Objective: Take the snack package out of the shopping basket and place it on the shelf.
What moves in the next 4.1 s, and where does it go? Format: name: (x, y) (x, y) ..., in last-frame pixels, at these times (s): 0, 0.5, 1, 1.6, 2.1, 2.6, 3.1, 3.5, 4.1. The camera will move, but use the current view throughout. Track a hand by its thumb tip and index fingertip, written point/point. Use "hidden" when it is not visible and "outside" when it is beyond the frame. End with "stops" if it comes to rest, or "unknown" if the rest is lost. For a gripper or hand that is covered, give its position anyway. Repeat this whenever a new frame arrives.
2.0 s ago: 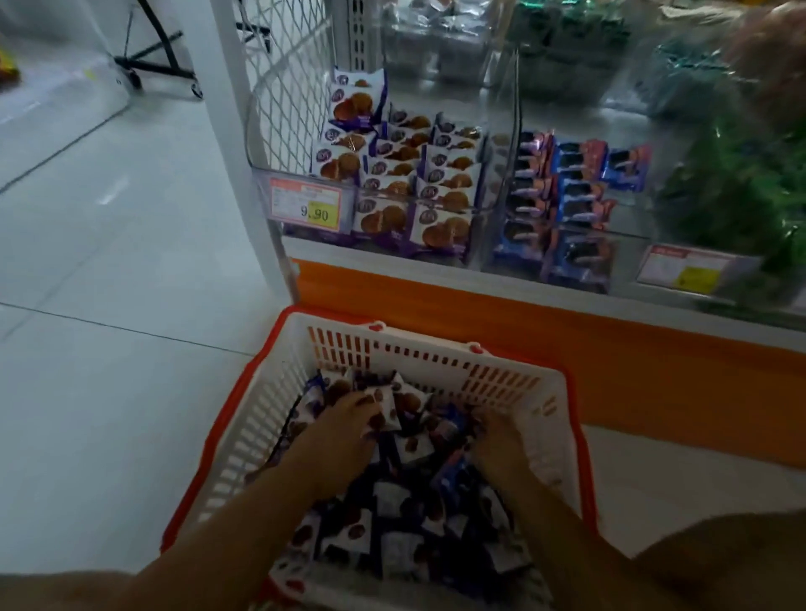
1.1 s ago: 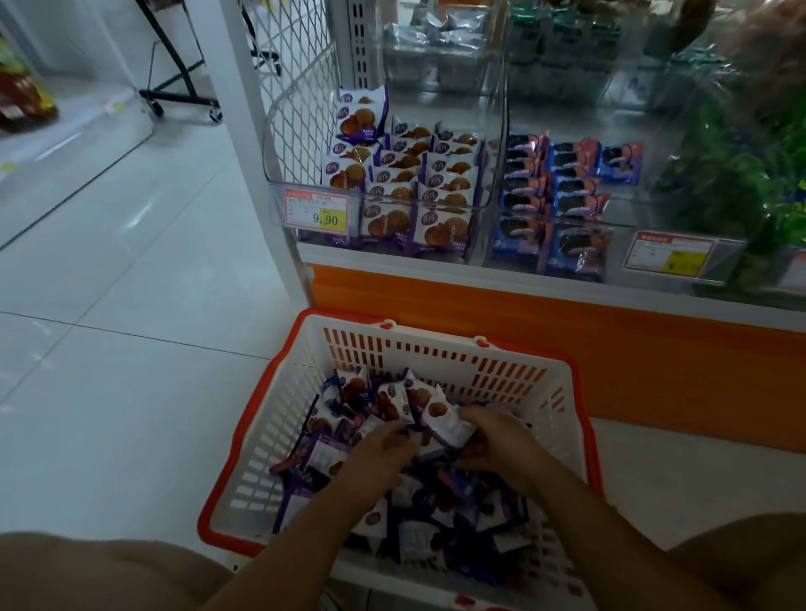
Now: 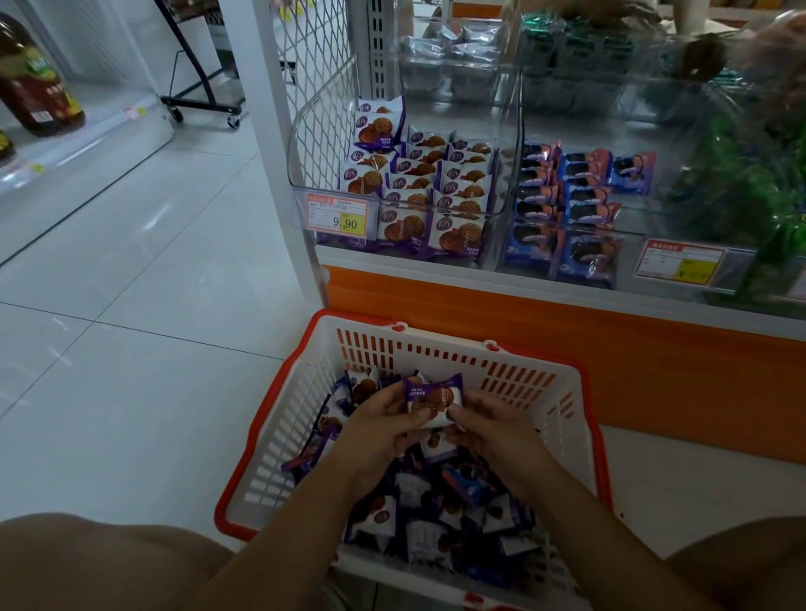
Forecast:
white and purple cookie packet: (435, 401) (432, 391) (415, 354) (364, 126) (365, 143) stops
blue and pink cookie packet: hidden hidden hidden hidden hidden hidden (438, 451) (440, 425) (434, 418)
left hand: (430, 410)/(430, 385) (423, 395)/(423, 384) (396, 351)/(401, 342) (325, 220)/(316, 159) (324, 221)/(315, 163) (396, 449)/(399, 415) (424, 467)/(417, 437) (412, 412)/(421, 424) (421, 423)/(415, 395)
right hand: (450, 407)/(444, 394) (435, 401)/(431, 389) (421, 364)/(419, 358) (370, 119)/(393, 105) (373, 99)/(391, 71) (463, 452)/(460, 436) (436, 446)/(437, 441) (451, 422)/(446, 403) (447, 421)/(440, 399)

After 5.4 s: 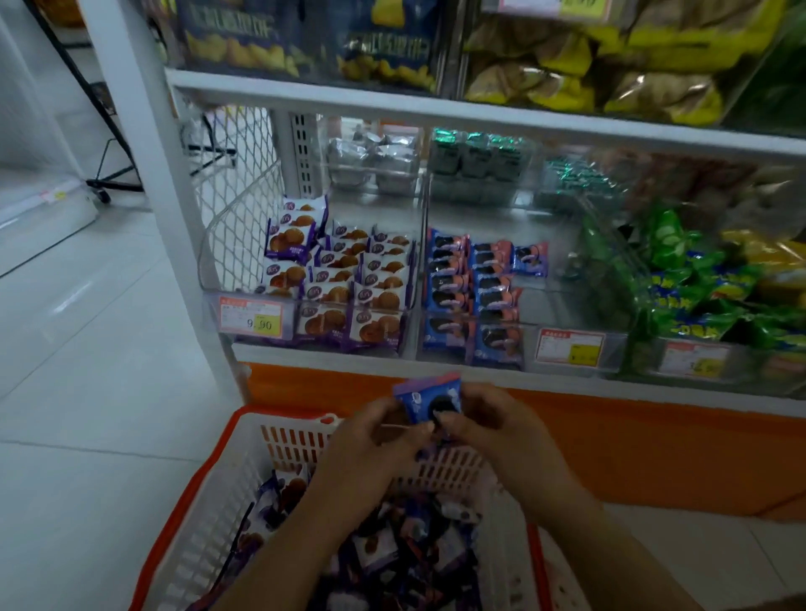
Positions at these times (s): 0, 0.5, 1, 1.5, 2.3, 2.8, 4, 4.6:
blue and pink cookie packet: (431, 406) (539, 252) (533, 267) stops
white and purple cookie packet: hidden hidden hidden hidden (418, 568) (386, 534) (278, 262) (280, 256)
left hand: (426, 420)/(424, 399) (431, 265)/(430, 216) (434, 263)/(434, 213) (365, 569)/(371, 539) (391, 578)/(382, 545) (380, 556)/(388, 541) (232, 328)/(213, 264) (341, 589)/(348, 544)
right hand: (443, 414)/(438, 401) (537, 248)/(543, 236) (527, 251)/(527, 227) (458, 566)/(456, 558) (420, 554)/(416, 557) (407, 532)/(395, 531) (276, 246)/(288, 233) (414, 561)/(413, 578)

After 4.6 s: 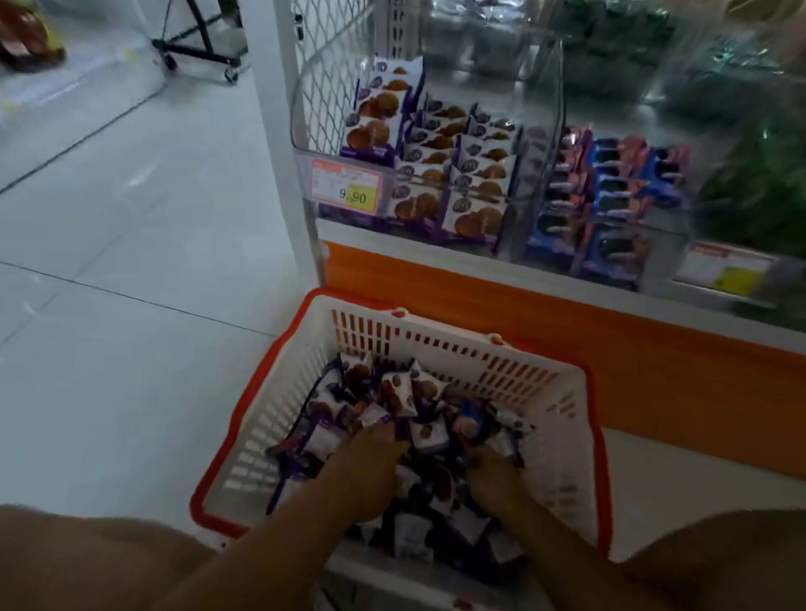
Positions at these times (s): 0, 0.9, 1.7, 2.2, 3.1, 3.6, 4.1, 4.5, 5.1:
white and purple cookie packet: hidden (407, 429) (415, 303) (358, 142) stops
white and purple cookie packet: (427, 385) (427, 385) (427, 385) (427, 385) (427, 385) (438, 381) (421, 354) (407, 156) (353, 169)
left hand: (401, 471)/(407, 435) (400, 426)/(400, 421) (397, 288)/(401, 273) (320, 167)/(323, 119) (392, 437)/(393, 402) (381, 427)/(376, 401) (393, 356)/(403, 348) (318, 175)/(328, 149) (326, 195)/(315, 131)
right hand: (465, 461)/(465, 475) (433, 461)/(414, 416) (420, 301)/(432, 278) (363, 134)/(375, 117) (445, 408)/(443, 400) (443, 380)/(446, 379) (439, 345)/(431, 340) (433, 147)/(440, 117) (351, 165)/(353, 149)

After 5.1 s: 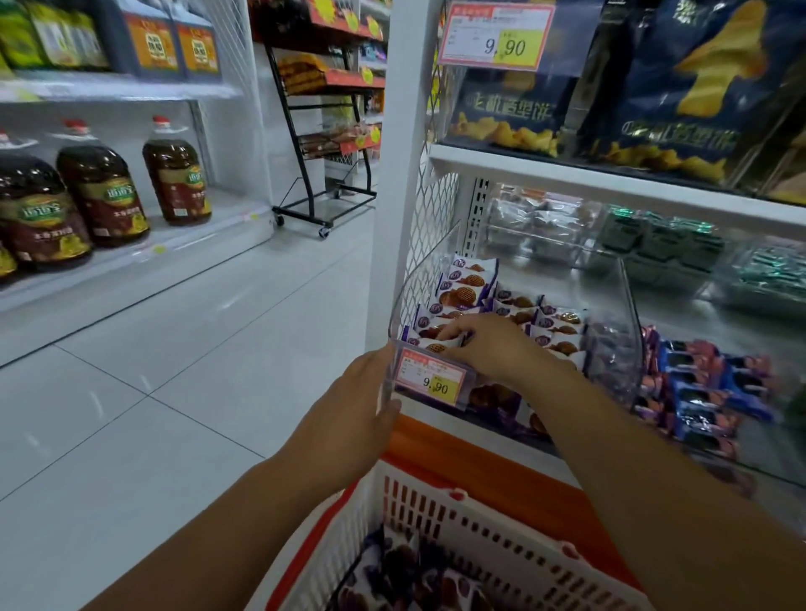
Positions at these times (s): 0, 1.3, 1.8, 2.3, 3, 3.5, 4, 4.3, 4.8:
white and purple cookie packet: hidden (443, 596) (466, 570) (495, 489) (516, 286) stops
left hand: (415, 389)/(413, 333) outside (455, 574)/(461, 550) (482, 472)/(488, 436) (425, 375)/(433, 320) (434, 389)/(441, 334) outside/(430, 600) outside outside
right hand: (435, 354)/(436, 336) (432, 600)/(453, 591) (470, 574)/(480, 555) (496, 489)/(503, 461) (519, 279)/(524, 268) (538, 243)/(545, 218) outside outside outside

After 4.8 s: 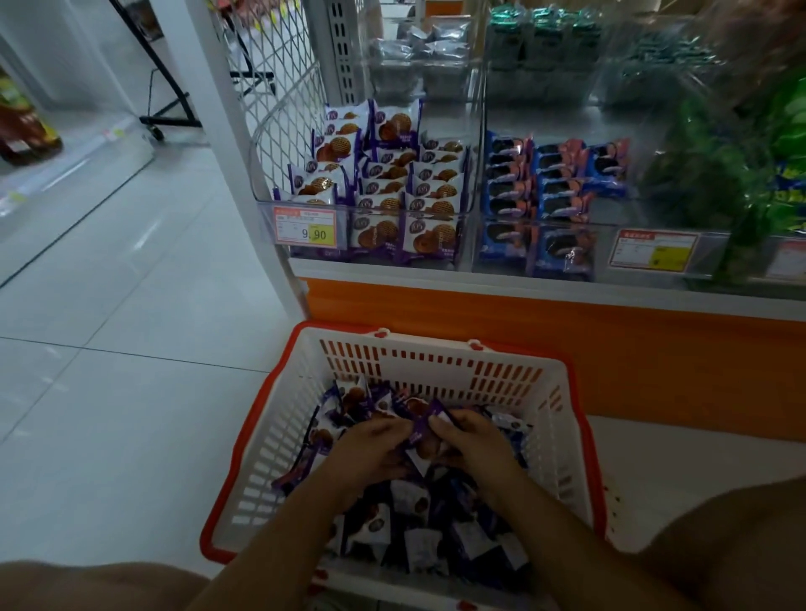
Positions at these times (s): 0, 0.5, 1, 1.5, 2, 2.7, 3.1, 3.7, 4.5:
white and purple cookie packet: (427, 440) (415, 422) (405, 409) (379, 115) (383, 138) (389, 135) stops
white and purple cookie packet: (411, 500) (411, 500) (411, 500) (411, 500) (411, 500) (411, 500) (411, 500) (415, 519) (420, 429)
left hand: (411, 424)/(418, 425) (391, 420)/(404, 418) (390, 404)/(395, 399) (318, 215)/(309, 163) (323, 233)/(297, 163) (366, 339)/(373, 321) (381, 502)/(384, 452) (379, 503)/(382, 459) (415, 437)/(410, 423)
right hand: (429, 412)/(430, 426) (433, 401)/(423, 417) (412, 412)/(410, 401) (393, 127)/(395, 97) (383, 134)/(393, 122) (396, 220)/(389, 206) (451, 483)/(443, 475) (406, 529)/(411, 493) (432, 420)/(422, 430)

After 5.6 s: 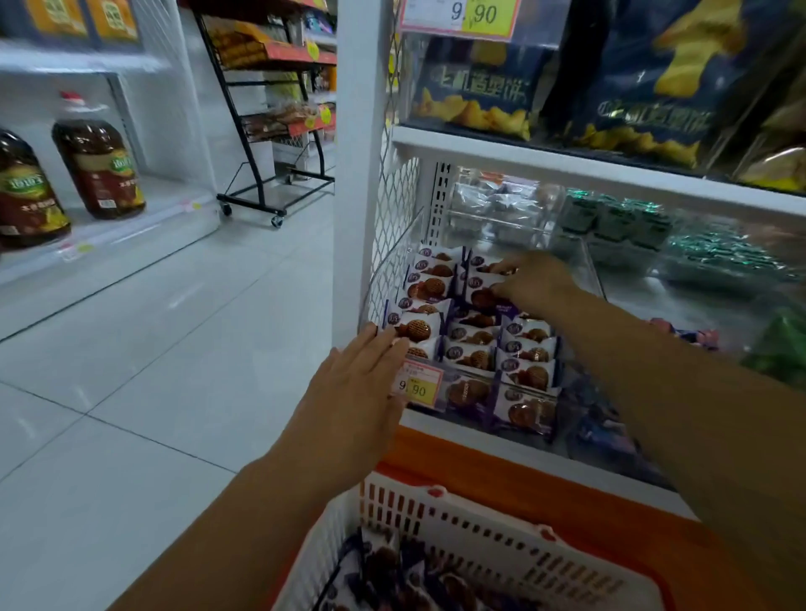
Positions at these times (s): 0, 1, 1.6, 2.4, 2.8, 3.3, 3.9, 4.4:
white and purple cookie packet: hidden outside outside (483, 610) (506, 292) (467, 324) (469, 315) (469, 315)
left hand: (409, 380)/(412, 318) outside outside (465, 586)/(466, 573) (434, 396)/(431, 321) (417, 402)/(416, 327) outside outside
right hand: (488, 287)/(492, 272) outside outside (498, 610)/(494, 576) (507, 301)/(519, 271) (465, 324)/(467, 303) (495, 604)/(491, 555) outside

